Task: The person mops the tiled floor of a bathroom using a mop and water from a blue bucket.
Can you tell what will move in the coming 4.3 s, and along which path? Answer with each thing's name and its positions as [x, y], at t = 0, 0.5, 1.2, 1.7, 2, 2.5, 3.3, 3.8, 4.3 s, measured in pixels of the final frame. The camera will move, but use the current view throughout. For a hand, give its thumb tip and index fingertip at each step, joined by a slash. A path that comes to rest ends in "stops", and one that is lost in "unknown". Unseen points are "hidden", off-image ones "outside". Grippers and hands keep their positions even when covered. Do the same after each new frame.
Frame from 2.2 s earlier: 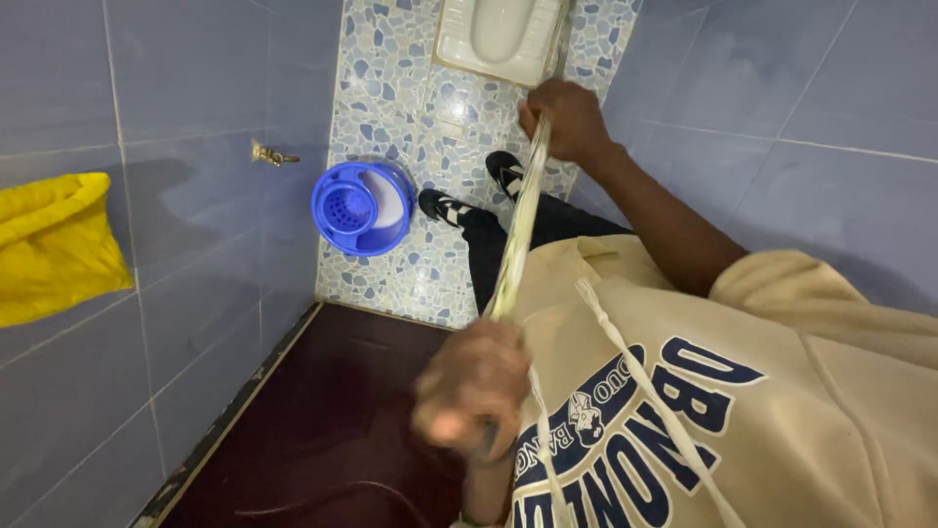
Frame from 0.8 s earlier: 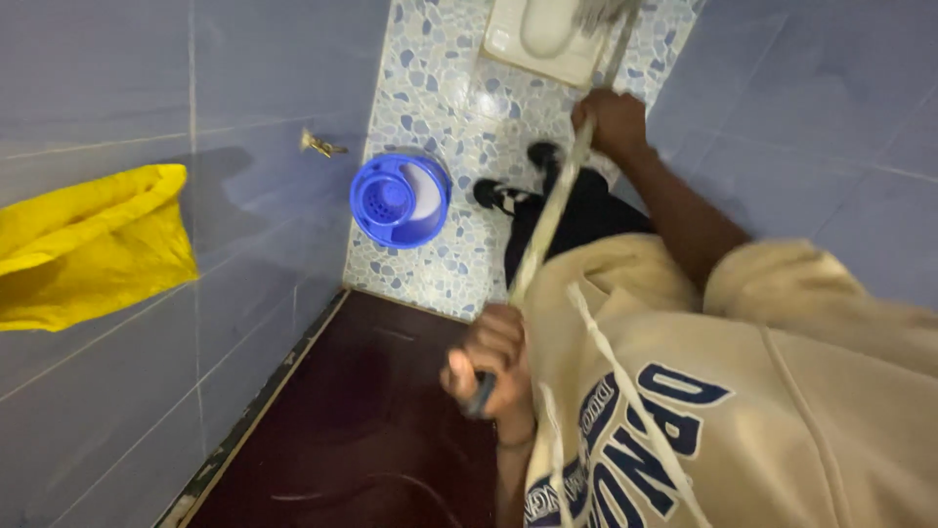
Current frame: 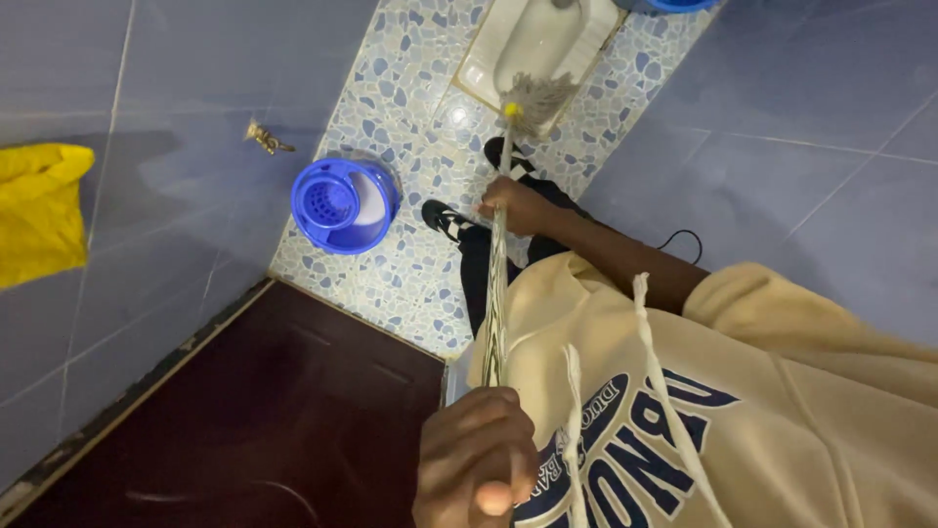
string mop with long handle: [498, 249] [468, 229] [441, 213] [435, 216] [420, 268] [390, 239] [444, 199] [432, 204] [325, 310]
left hand: [499, 481]/[511, 487] [429, 456]/[475, 434] [396, 454]/[456, 432] [291, 447]/[378, 427] [386, 507]/[398, 525] [373, 444]/[445, 417] [400, 412]/[456, 364] [433, 361]/[433, 373] outside/[273, 511]
right hand: [477, 212]/[502, 215] [457, 157]/[474, 165] [436, 145]/[445, 143] [451, 168]/[460, 160] [436, 228]/[436, 226] [376, 196]/[367, 166] [458, 147]/[448, 136] [428, 149]/[433, 139] [358, 254]/[363, 241]

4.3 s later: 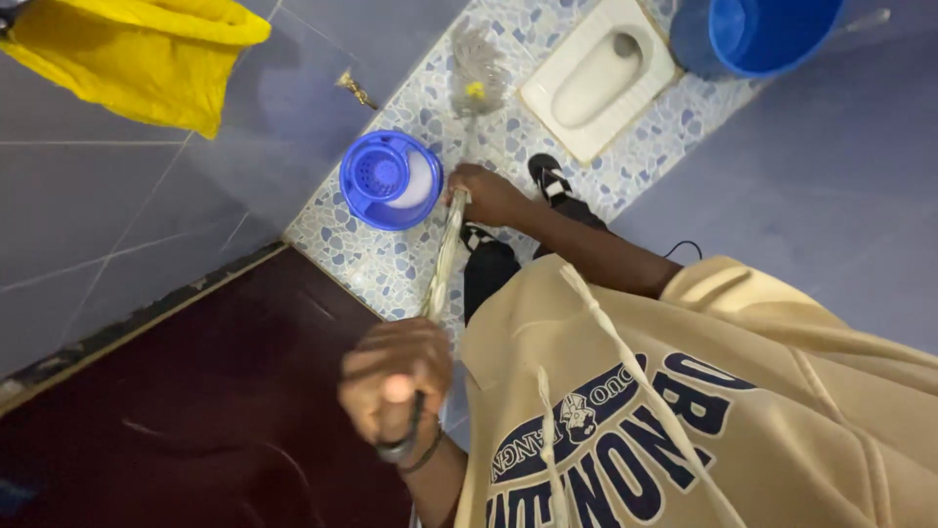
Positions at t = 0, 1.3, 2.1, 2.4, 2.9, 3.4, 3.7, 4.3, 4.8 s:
string mop with long handle: [451, 235] [519, 306] [486, 311] [542, 278] [591, 288] [502, 307] [460, 295] [511, 317] [375, 299]
left hand: [400, 382]/[437, 393] [425, 361]/[444, 402] [479, 508]/[480, 471] [480, 354]/[508, 365] [555, 374]/[569, 376] [581, 504]/[553, 477] [513, 449]/[493, 438] [411, 385]/[451, 407] [306, 485]/[311, 466]
right hand: [448, 207]/[455, 197] [518, 275]/[526, 274] [475, 256]/[486, 248] [562, 241]/[562, 228] [599, 253]/[616, 236] [474, 230]/[479, 222] [432, 251]/[442, 237] [515, 292]/[521, 291] [386, 233]/[406, 241]

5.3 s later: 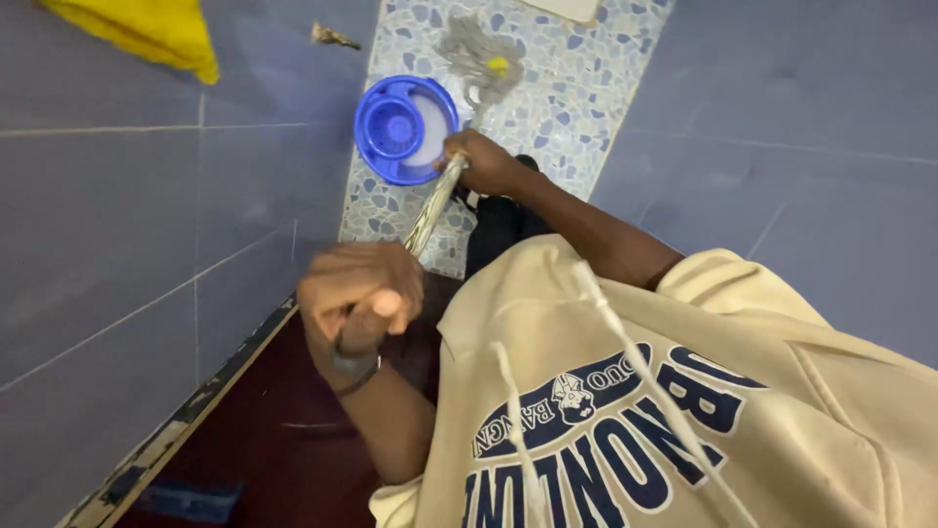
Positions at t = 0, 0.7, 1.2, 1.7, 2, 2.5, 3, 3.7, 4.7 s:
string mop with long handle: [443, 191] [505, 238] [532, 207] [478, 227] [411, 223] [518, 224] [544, 255] [566, 202] [583, 255]
left hand: [393, 298]/[396, 320] [598, 411]/[545, 407] [505, 303]/[500, 327] [470, 358]/[445, 382] [338, 379]/[341, 375] [474, 243]/[453, 290] [587, 197]/[557, 252] [620, 349]/[586, 334] [663, 286]/[589, 323]
right hand: [444, 170]/[452, 167] [467, 201]/[488, 206] [510, 186]/[525, 190] [468, 192]/[485, 201] [407, 194]/[420, 198] [502, 206]/[516, 217] [519, 250]/[523, 252] [533, 141]/[546, 145] [546, 219]/[539, 242]

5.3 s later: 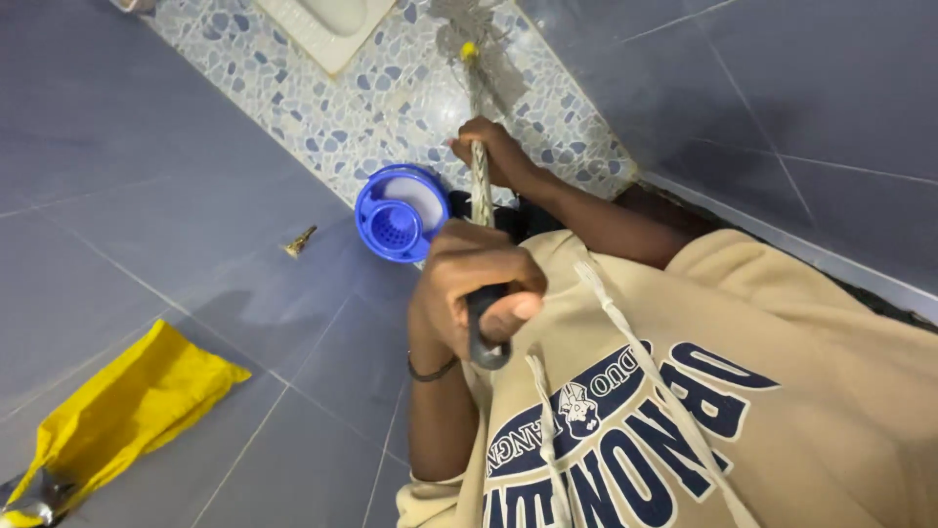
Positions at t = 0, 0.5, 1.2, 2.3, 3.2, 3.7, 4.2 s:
string mop with long handle: [481, 176] [518, 207] [493, 180] [512, 242] [499, 147] [432, 64] outside
left hand: [539, 305]/[524, 292] [440, 183]/[490, 206] [571, 303]/[568, 287] [524, 410]/[541, 385] [709, 112]/[694, 94] [453, 78]/[366, 29] outside
right hand: [452, 143]/[479, 153] [530, 208]/[526, 203] [463, 137]/[478, 129] [496, 195]/[518, 204] [544, 103]/[552, 108] outside outside

